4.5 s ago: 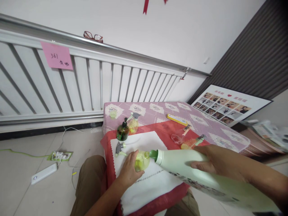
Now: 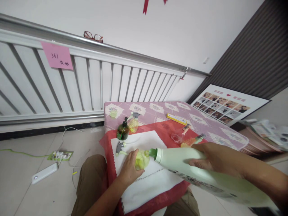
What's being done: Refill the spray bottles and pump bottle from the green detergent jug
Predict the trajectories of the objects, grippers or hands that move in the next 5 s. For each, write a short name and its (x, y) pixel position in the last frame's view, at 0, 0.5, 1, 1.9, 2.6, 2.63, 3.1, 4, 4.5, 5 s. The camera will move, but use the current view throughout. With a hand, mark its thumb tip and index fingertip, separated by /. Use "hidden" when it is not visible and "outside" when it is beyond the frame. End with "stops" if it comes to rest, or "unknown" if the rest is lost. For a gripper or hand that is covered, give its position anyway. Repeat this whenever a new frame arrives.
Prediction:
pale green detergent jug: (204, 173) (204, 173) (204, 174) (205, 174) (205, 174) (205, 174) (206, 175) (180, 144) stops
yellow-green spray bottle body: (142, 160) (142, 159) (142, 159) (142, 159) (142, 159) (142, 159) (142, 159) (142, 161) (142, 161) (149, 158)
left hand: (141, 170)/(138, 150) (142, 170)/(138, 149) (141, 170)/(138, 149) (141, 170)/(137, 149) (141, 170)/(137, 149) (141, 170)/(137, 149) (141, 170)/(137, 149) (141, 171)/(137, 151) (139, 171)/(136, 150) (147, 168)/(142, 149)

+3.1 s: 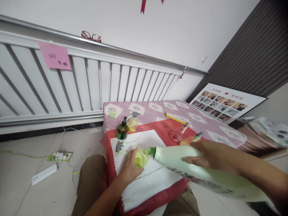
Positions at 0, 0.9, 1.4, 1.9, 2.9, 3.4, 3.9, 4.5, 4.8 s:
pale green detergent jug: (202, 171) (174, 143) (173, 145) (173, 145) (172, 144) (171, 144) (174, 141) stops
yellow-green spray bottle body: (141, 158) (142, 159) (142, 160) (148, 157) stops
gray and green trigger spray head: (119, 146) (119, 146) (119, 146) (119, 146) (120, 145) (120, 143) (138, 136) (173, 124) (178, 127)
left hand: (141, 168)/(137, 148) (140, 169)/(136, 151) (139, 170)/(135, 150) (147, 167)/(142, 148) (122, 147)/(119, 144) (122, 145)/(120, 144) (137, 139)/(138, 134) (154, 129)/(148, 110) (145, 156)/(141, 142)
right hand: (188, 157)/(193, 158) (180, 141)/(181, 143) (176, 154)/(175, 153) (176, 154)/(176, 153) (176, 154)/(177, 157) (174, 154)/(175, 155) (187, 160)/(189, 152) (171, 129)/(172, 127) (176, 130)/(175, 132)

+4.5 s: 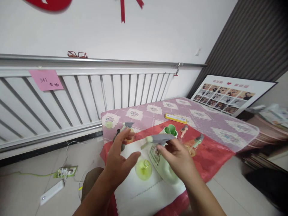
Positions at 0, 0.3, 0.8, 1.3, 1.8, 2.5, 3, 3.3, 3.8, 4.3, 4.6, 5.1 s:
gray and green trigger spray head: (158, 139) (165, 140) (151, 151) (147, 159) stops
left hand: (136, 149)/(129, 129) (140, 171)/(136, 154) (147, 174)/(144, 158) (147, 174)/(147, 162) (146, 174)/(147, 162) (146, 174)/(146, 161) (146, 174)/(148, 163) (146, 173)/(147, 163) (144, 175)/(143, 161) (148, 169)/(145, 162) (148, 167)/(147, 162) (147, 167)/(148, 161)
right hand: (157, 145)/(158, 141) (163, 143)/(165, 145) (149, 156)/(152, 156) (147, 164)/(146, 161) (146, 165)/(145, 161) (147, 165)/(146, 164) (146, 166)/(146, 164) (146, 166)/(145, 161) (145, 167)/(147, 162) (145, 166)/(150, 164) (146, 169)/(148, 159) (149, 169)/(147, 156)

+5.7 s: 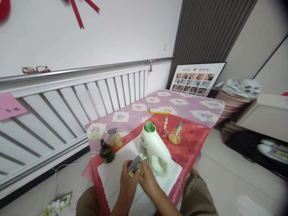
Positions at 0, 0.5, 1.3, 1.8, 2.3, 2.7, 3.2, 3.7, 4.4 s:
yellow-green spray bottle body: (136, 170) (137, 171) (139, 171) (136, 173) (137, 174) (132, 170) (130, 172) stops
gray and green trigger spray head: (135, 163) (134, 162) (133, 163) (132, 162) (134, 160) (135, 155) (129, 157) stops
left hand: (137, 170)/(133, 162) (136, 169)/(136, 162) (135, 171)/(136, 163) (136, 172)/(135, 162) (142, 179)/(134, 160) (136, 179)/(127, 161) (135, 180)/(127, 161) stops
right hand: (137, 171)/(136, 166) (137, 173)/(136, 161) (136, 170)/(135, 161) (135, 170)/(133, 168) (136, 169)/(137, 167) (132, 163)/(130, 159) (127, 166)/(125, 162) (124, 168)/(124, 167) (126, 168)/(125, 165)

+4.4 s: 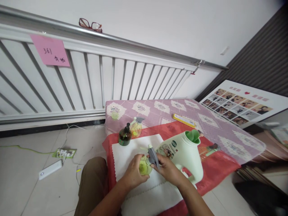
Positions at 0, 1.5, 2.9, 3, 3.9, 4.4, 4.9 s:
yellow-green spray bottle body: (144, 166) (149, 168) (151, 174) (151, 174) (144, 168) stops
gray and green trigger spray head: (153, 156) (149, 160) (153, 161) (153, 161) (150, 163) stops
left hand: (147, 177)/(144, 155) (151, 167)/(149, 160) (153, 163)/(149, 153) (153, 163)/(148, 152) (148, 174)/(148, 157) (146, 173)/(147, 156) (146, 172)/(146, 156)
right hand: (150, 164)/(147, 160) (148, 166)/(152, 165) (157, 169)/(149, 158) (156, 169)/(149, 159) (148, 165)/(152, 163) (151, 169)/(149, 160) (149, 167)/(149, 157)

